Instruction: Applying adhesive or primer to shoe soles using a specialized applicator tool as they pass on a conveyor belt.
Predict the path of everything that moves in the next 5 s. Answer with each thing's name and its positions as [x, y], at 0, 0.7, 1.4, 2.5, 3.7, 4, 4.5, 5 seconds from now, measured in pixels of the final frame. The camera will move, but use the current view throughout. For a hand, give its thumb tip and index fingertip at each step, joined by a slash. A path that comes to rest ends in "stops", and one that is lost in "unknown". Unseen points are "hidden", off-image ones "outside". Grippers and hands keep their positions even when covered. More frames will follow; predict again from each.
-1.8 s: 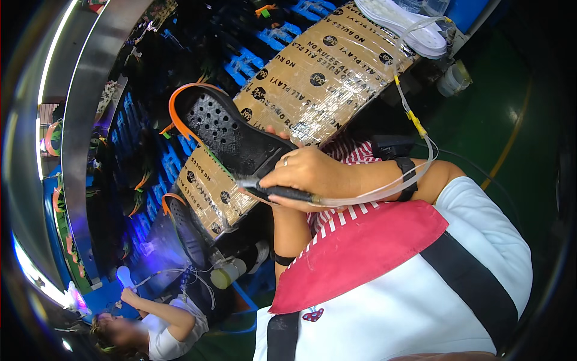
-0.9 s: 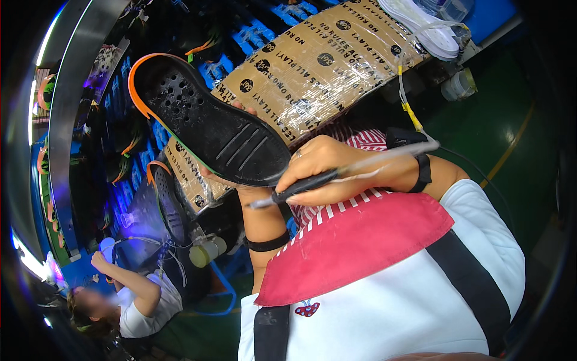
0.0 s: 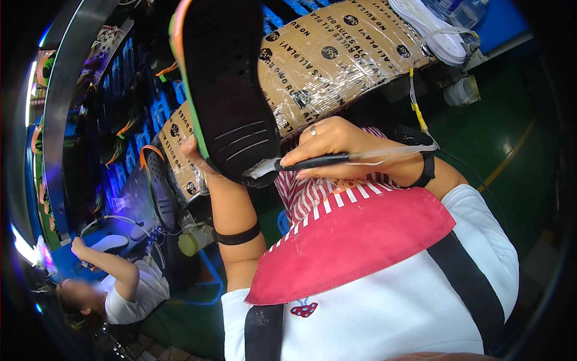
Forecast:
black glue applicator brush with tube: [302, 163] [320, 169] [324, 158] [344, 104] [410, 71] [399, 75] [388, 78] [379, 84]
black sole with orange-green trim: [225, 90] [297, 115] [288, 128] [271, 92] hidden hidden hidden hidden
left hand: [186, 139]/[220, 94] [254, 98]/[274, 101] [252, 96]/[265, 106] [218, 106]/[254, 85] unknown
right hand: [305, 181]/[290, 168] [320, 185]/[303, 177] [328, 167]/[315, 162] [333, 117]/[327, 99] [403, 74]/[397, 65] [397, 76]/[388, 70] [382, 81]/[376, 74] [378, 88]/[370, 80]

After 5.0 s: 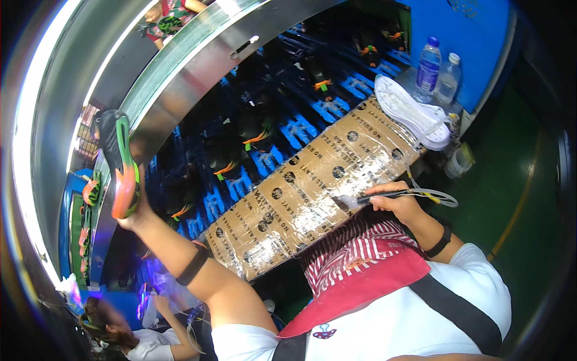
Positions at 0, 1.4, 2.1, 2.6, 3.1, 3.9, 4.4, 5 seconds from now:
black glue applicator brush with tube: [374, 197] [316, 237] [325, 231] [314, 249] [321, 265] [323, 260] [331, 266] [329, 263]
black sole with orange-green trim: [121, 164] [295, 213] [292, 210] [282, 202] [260, 219] [248, 209] [300, 206] [327, 215]
left hand: [109, 193]/[118, 174] [289, 237]/[313, 217] [284, 234]/[303, 216] [273, 237]/[291, 216] [257, 235]/[274, 210] [245, 247]/[267, 215] [275, 228]/[289, 211] [302, 220]/[314, 213]
right hand: [373, 201]/[367, 194] [315, 239]/[309, 231] [320, 238]/[315, 228] [316, 253]/[313, 245] [317, 273]/[310, 266] [323, 276]/[313, 268] [333, 277]/[320, 272] [329, 269]/[319, 263]

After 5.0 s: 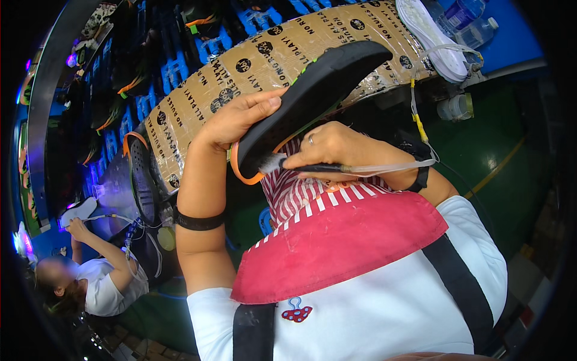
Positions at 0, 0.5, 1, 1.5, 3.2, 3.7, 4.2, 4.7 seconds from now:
black glue applicator brush with tube: [308, 166] [324, 146] [336, 105] [318, 65] [280, 134] [283, 139] [285, 148] [302, 168]
black sole with orange-green trim: [308, 101] [245, 78] [247, 117] [271, 111] [261, 100] [238, 99] [213, 94] [190, 97]
left hand: [276, 98]/[291, 95] [224, 95]/[237, 82] [214, 139]/[247, 109] [200, 169]/[178, 162] [118, 212]/[64, 247] [212, 165]/[223, 114] [207, 146]/[231, 95] [182, 147]/[213, 88]
right hand: [306, 176]/[293, 165] [321, 164]/[308, 149] [328, 115]/[319, 98] [289, 75]/[287, 63] [264, 142]/[261, 124] [269, 150]/[264, 134] [275, 167]/[263, 148] [297, 184]/[282, 171]

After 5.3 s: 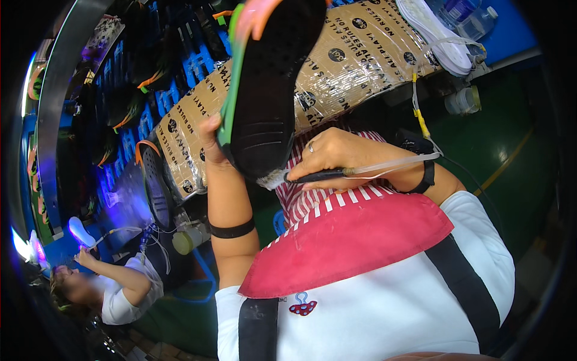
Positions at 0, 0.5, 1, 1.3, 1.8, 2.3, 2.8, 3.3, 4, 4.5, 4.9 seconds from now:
black glue applicator brush with tube: [311, 176] [321, 173] [321, 165] [328, 162] [326, 125] [359, 79] [350, 90] [377, 78] [389, 76] [407, 78] [403, 78]
black sole with orange-green trim: [264, 88] [309, 111] [298, 124] [288, 127] [284, 120] [279, 118] [253, 102] outside hidden hidden hidden
left hand: [205, 120]/[236, 90] [264, 99]/[285, 100] [270, 100]/[278, 109] [258, 102]/[269, 110] [249, 103]/[265, 107] [242, 112]/[265, 109] [222, 132]/[257, 100] outside unknown
right hand: [311, 189]/[295, 176] [318, 188]/[302, 180] [318, 176]/[303, 171] [326, 174]/[311, 168] [318, 141]/[310, 127] [344, 85]/[343, 76] [338, 97]/[334, 84] [369, 79]/[363, 69] [380, 74]/[373, 66] [397, 75]/[391, 68] [400, 78]/[392, 70]

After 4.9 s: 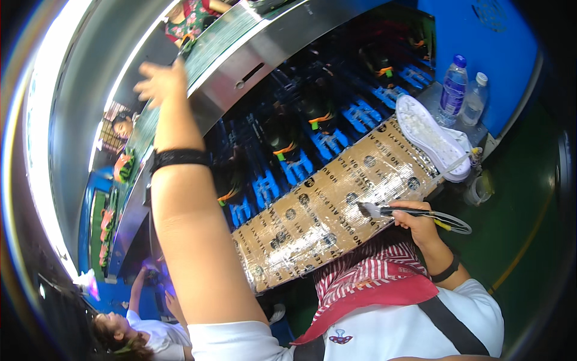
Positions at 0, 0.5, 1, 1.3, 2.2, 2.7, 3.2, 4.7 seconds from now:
black glue applicator brush with tube: [398, 211] [382, 216] [373, 223] [381, 235] [320, 269] [323, 291] [332, 271] [329, 291]
black sole with orange-green trim: [124, 166] [124, 167] [126, 207] [150, 211] [324, 245] [311, 244] [306, 246] [261, 250]
left hand: [181, 61]/[142, 69] [130, 164]/[121, 169] [111, 243]/[110, 227] [150, 227]/[152, 193] [314, 262]/[335, 246] [311, 266]/[332, 249] [299, 265]/[320, 247] [257, 275]/[281, 242]
right hand: [394, 213]/[390, 205] [378, 218]/[376, 212] [374, 224]/[371, 217] [380, 237]/[376, 227] [320, 270]/[313, 265] [323, 292]/[317, 287] [326, 275]/[321, 269] [326, 300]/[318, 292]

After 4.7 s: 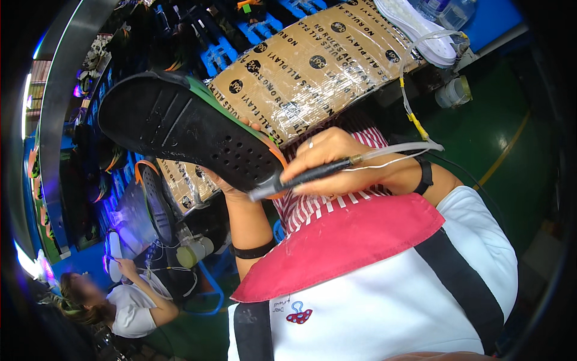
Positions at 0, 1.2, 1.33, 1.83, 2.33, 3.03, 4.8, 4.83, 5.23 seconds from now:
black glue applicator brush with tube: [305, 177] [302, 188] [314, 192] [306, 183] [319, 119] [295, 98] [272, 171] [273, 166] [278, 166]
black sole with orange-green trim: [194, 131] [297, 122] [292, 130] [289, 127] [222, 138] [263, 136] [225, 129] [223, 129] [204, 136]
left hand: [192, 171]/[222, 118] [271, 122]/[286, 118] [270, 130]/[286, 129] [263, 124]/[279, 127] [219, 143]/[221, 119] [235, 159]/[270, 125] [130, 254]/[129, 200] [139, 241]/[145, 185] [211, 151]/[223, 120]
right hand: [301, 192]/[286, 180] [303, 195]/[288, 189] [317, 204]/[300, 199] [305, 196]/[291, 189] [318, 132]/[306, 118] [282, 106]/[277, 98] [262, 181]/[252, 168] [263, 183]/[252, 168] [274, 182]/[262, 169]

